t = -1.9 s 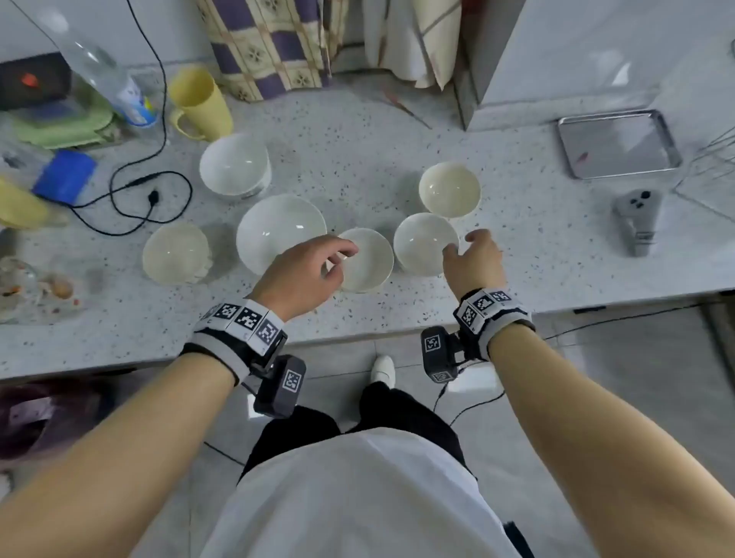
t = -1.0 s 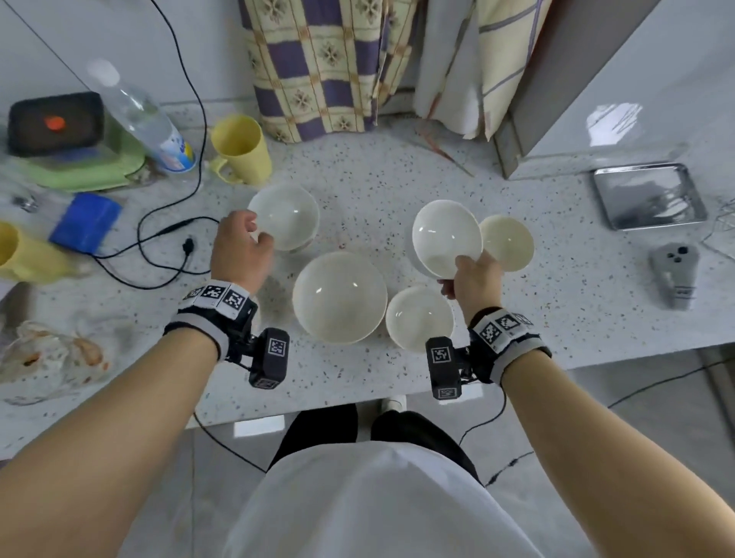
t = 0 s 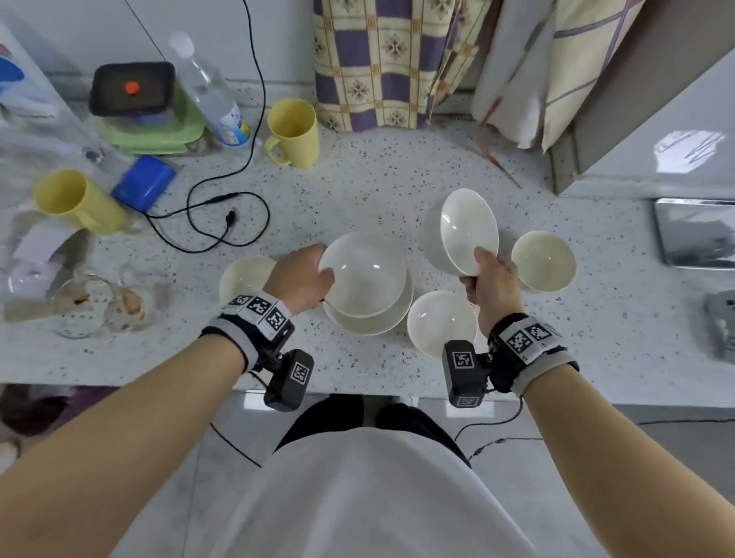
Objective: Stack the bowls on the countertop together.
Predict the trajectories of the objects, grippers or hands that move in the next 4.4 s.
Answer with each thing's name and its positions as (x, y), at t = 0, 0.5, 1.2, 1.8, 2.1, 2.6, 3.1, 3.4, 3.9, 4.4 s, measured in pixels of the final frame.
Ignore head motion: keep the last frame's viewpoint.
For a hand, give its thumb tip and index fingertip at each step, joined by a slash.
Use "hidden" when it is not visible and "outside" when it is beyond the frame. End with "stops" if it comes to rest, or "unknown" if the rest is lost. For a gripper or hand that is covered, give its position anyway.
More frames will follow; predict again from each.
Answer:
medium white bowl: (363, 274) (364, 296) (369, 306) stops
small white bowl: (461, 232) (397, 264) (362, 285) (369, 300) stops
small white bowl: (442, 322) (442, 322) (442, 322) (442, 322) (442, 322) (460, 317) (403, 253) (358, 281) (364, 290) (367, 299)
cream bowl: (542, 261) (542, 261) (542, 261) (542, 261) (542, 261) (543, 260) (503, 233) (436, 216) (398, 251) (368, 279)
left hand: (329, 267)/(332, 261) (331, 278)/(331, 254) (321, 281)/(321, 251) (378, 265)/(388, 257) (459, 297)/(462, 286) (448, 289)/(447, 289) (376, 236)/(360, 248) (328, 266)/(318, 261) (336, 272)/(328, 265) (356, 327)/(335, 261)
right hand: (478, 250)/(470, 252) (419, 255)/(423, 248) (387, 264)/(395, 257) (432, 274)/(434, 281) (532, 304)/(525, 312) (554, 274)/(557, 279) (518, 265)/(505, 253) (460, 243)/(448, 230) (427, 259)/(418, 249) (396, 264)/(404, 260)

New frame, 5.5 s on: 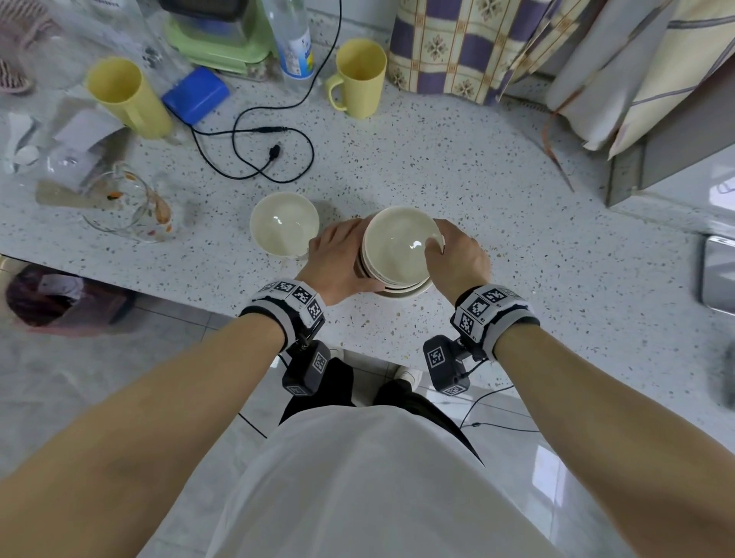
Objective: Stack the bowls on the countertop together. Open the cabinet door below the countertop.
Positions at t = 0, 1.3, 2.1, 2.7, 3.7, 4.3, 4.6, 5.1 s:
cream bowl: (284, 224) (286, 229) (402, 230) (407, 239) stops
left hand: (382, 287)/(368, 217) (258, 246)/(262, 256) (367, 208)/(357, 217) (388, 217)/(371, 227) (393, 287)/(383, 225) (389, 289)/(363, 213) (338, 295)/(330, 250) (237, 346)/(244, 306)
right hand: (432, 238)/(432, 221) (442, 228)/(430, 245) (445, 237)/(429, 223) (440, 250)/(432, 229) (436, 252)/(432, 258) (439, 239)/(429, 242) (467, 282)/(451, 281) (375, 366)/(365, 364)

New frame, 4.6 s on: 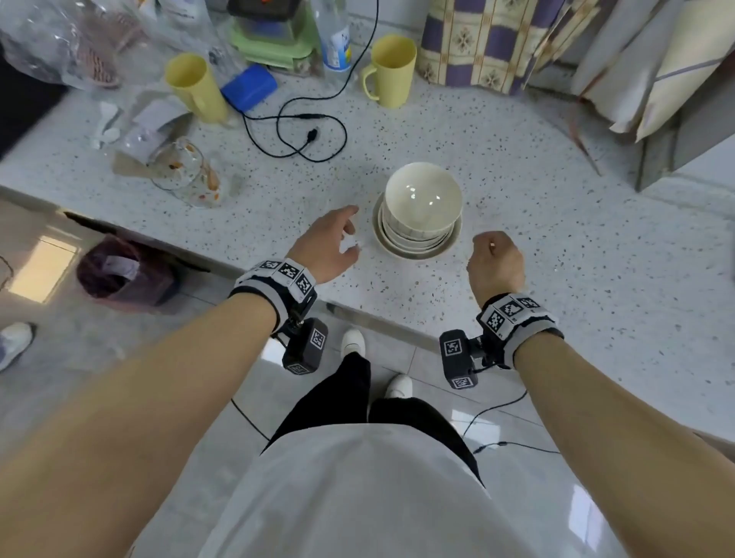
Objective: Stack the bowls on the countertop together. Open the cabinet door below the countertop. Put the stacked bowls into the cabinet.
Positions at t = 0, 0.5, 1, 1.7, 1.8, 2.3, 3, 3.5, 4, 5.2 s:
large white bowl: (415, 245) (415, 245) (415, 245) (415, 245) (415, 245) (415, 245) (415, 245) (415, 245) (412, 243) (308, 479)
medium white bowl: (416, 236) (416, 236) (416, 236) (416, 236) (416, 236) (416, 236) (416, 236) (416, 236) (413, 236) (312, 471)
small white bowl: (417, 229) (417, 229) (417, 229) (417, 229) (417, 229) (417, 229) (417, 229) (417, 229) (416, 230) (341, 445)
small white bowl: (418, 222) (418, 222) (418, 222) (418, 222) (418, 222) (418, 222) (418, 222) (418, 222) (418, 223) (342, 440)
cream bowl: (420, 214) (420, 214) (420, 214) (420, 214) (420, 214) (420, 214) (420, 214) (420, 214) (420, 214) (344, 431)
cream bowl: (423, 199) (423, 199) (423, 199) (423, 199) (423, 199) (423, 199) (423, 199) (423, 199) (425, 196) (350, 408)
gray-beige cabinet door: hidden (432, 341) (432, 341) (417, 358) (418, 372) (431, 424) (450, 437) (464, 449) stops
left hand: (359, 249)/(354, 209) (266, 295)/(275, 261) (246, 308)/(256, 268) (252, 308)/(258, 268) (254, 309)/(258, 268) (303, 332)/(308, 290) (306, 336)/(312, 301) (326, 263)/(338, 231) (405, 250)/(397, 194) (329, 454)/(337, 380)
right hand: (483, 239)/(469, 242) (391, 319)/(381, 320) (312, 326)/(307, 330) (302, 342)/(312, 356) (307, 370)/(310, 385) (360, 507)/(385, 493) (403, 507)/(436, 489) (413, 339)/(434, 315) (459, 212)/(449, 201) (377, 408)/(363, 405)

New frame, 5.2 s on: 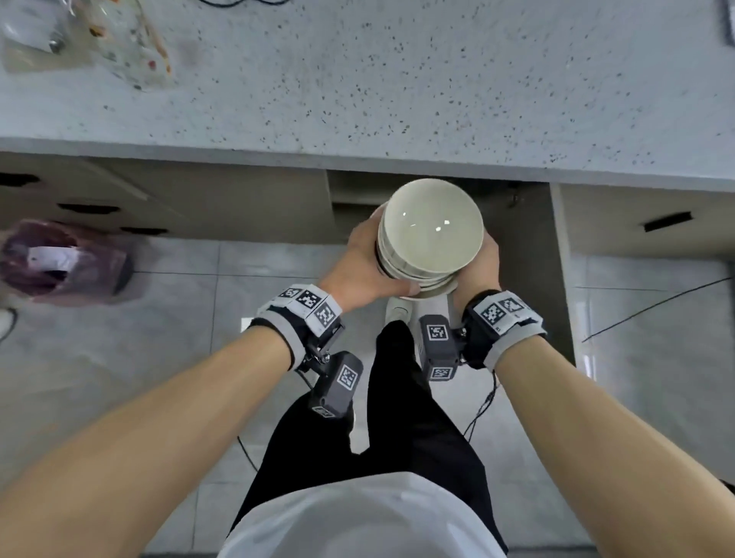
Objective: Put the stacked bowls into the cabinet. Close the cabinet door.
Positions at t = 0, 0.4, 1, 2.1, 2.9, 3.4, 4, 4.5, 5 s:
large white bowl: (427, 289) (402, 271) (409, 210) (411, 183) (411, 183) (411, 183) hidden hidden hidden
medium white bowl: (427, 282) (402, 268) (409, 204) (411, 177) (411, 177) (411, 177) hidden hidden hidden
small white bowl: (427, 276) (406, 270) (411, 193) (410, 171) hidden hidden hidden hidden hidden
small white bowl: (428, 269) (407, 267) (412, 188) (410, 167) hidden hidden hidden hidden hidden
cream bowl: (430, 258) (406, 258) (412, 185) hidden hidden hidden hidden hidden hidden
cream bowl: (432, 228) (407, 239) (416, 167) hidden hidden hidden hidden hidden hidden
gray-beige cabinet door: (537, 265) (537, 265) (537, 265) (537, 265) (512, 268) (497, 273) (432, 228) (427, 204) (418, 189)
left hand: (421, 286)/(401, 214) (402, 278)/(391, 229) (415, 202)/(406, 180) (407, 206)/(384, 168) (358, 207)/(360, 162) (342, 215)/(338, 171) (341, 219)/(340, 198) (387, 226)/(389, 206) (385, 203)/(387, 171)
right hand: (456, 224)/(441, 225) (425, 239)/(417, 239) (440, 169)/(428, 173) (437, 190)/(436, 184) (550, 289)/(557, 280) (522, 307)/(520, 312) (444, 232)/(436, 231) (462, 211)/(442, 202) (452, 201)/(435, 177)

